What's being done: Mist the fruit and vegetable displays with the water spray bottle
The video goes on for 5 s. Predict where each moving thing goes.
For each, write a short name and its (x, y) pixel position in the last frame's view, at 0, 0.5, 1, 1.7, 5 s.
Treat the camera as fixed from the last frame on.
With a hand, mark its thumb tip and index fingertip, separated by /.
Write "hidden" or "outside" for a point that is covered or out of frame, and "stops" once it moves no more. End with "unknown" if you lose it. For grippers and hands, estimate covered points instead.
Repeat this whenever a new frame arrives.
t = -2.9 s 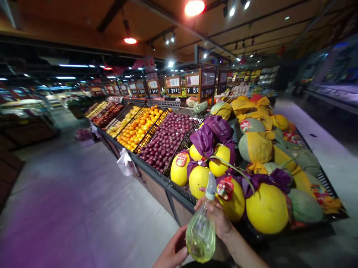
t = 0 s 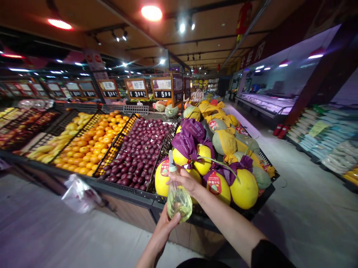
clear spray bottle with yellowish liquid: (178, 195) (203, 175) (224, 163) (173, 144) (87, 229)
left hand: (179, 210)/(179, 197) (203, 186)/(198, 176) unknown
right hand: (167, 175)/(168, 172) (205, 151)/(203, 151) (229, 138)/(228, 140) (165, 124)/(166, 127) (89, 210)/(106, 200)

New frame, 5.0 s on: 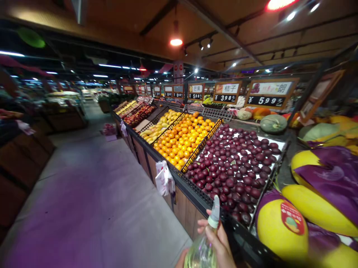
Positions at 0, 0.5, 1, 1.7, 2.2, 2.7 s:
clear spray bottle with yellowish liquid: (205, 244) (223, 232) (207, 225) (202, 223) (184, 204) (176, 188)
right hand: (211, 224)/(211, 211) (240, 216)/(241, 212) (230, 216)/(232, 215) (221, 202)/(220, 206) (191, 180)/(192, 184) (177, 167)/(180, 166)

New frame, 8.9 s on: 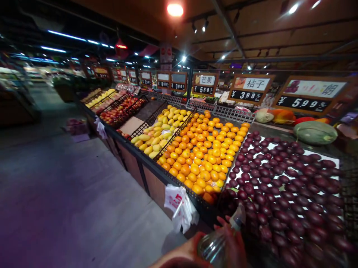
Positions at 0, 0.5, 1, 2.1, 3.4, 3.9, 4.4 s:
clear spray bottle with yellowish liquid: (217, 243) (147, 208) (147, 205) (163, 201) (203, 208) (196, 192) (190, 179)
left hand: outside/(212, 243) (141, 219)/(149, 208) (139, 216)/(148, 204) (156, 210)/(165, 198) unknown
right hand: (226, 224)/(227, 219) (142, 184)/(149, 183) (148, 182)/(152, 181) (168, 177)/(170, 175) (210, 196)/(209, 195) unknown

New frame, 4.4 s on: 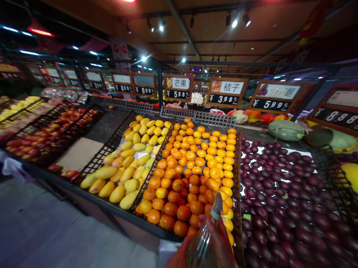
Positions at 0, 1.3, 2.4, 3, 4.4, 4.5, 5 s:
clear spray bottle with yellowish liquid: (205, 244) (205, 214) (170, 196) (217, 235) (158, 254) (139, 260) outside
left hand: outside/(203, 237) (200, 229)/(206, 209) (168, 209)/(167, 195) unknown
right hand: (209, 217)/(208, 211) (211, 188)/(212, 186) (163, 176)/(167, 173) (224, 218)/(223, 212) (163, 228)/(170, 223) (150, 228)/(159, 224) (50, 240)/(74, 232)

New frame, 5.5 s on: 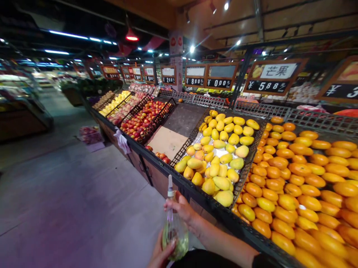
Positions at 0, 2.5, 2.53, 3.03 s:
clear spray bottle with yellowish liquid: (174, 228) (220, 167) (221, 167) (203, 152)
left hand: (175, 238)/(176, 222) (212, 171)/(221, 168) (214, 171)/(222, 169) (200, 156)/(205, 154)
right hand: (167, 200)/(169, 199) (233, 155)/(236, 160) (234, 155)/(238, 160) (208, 136)/(209, 141)

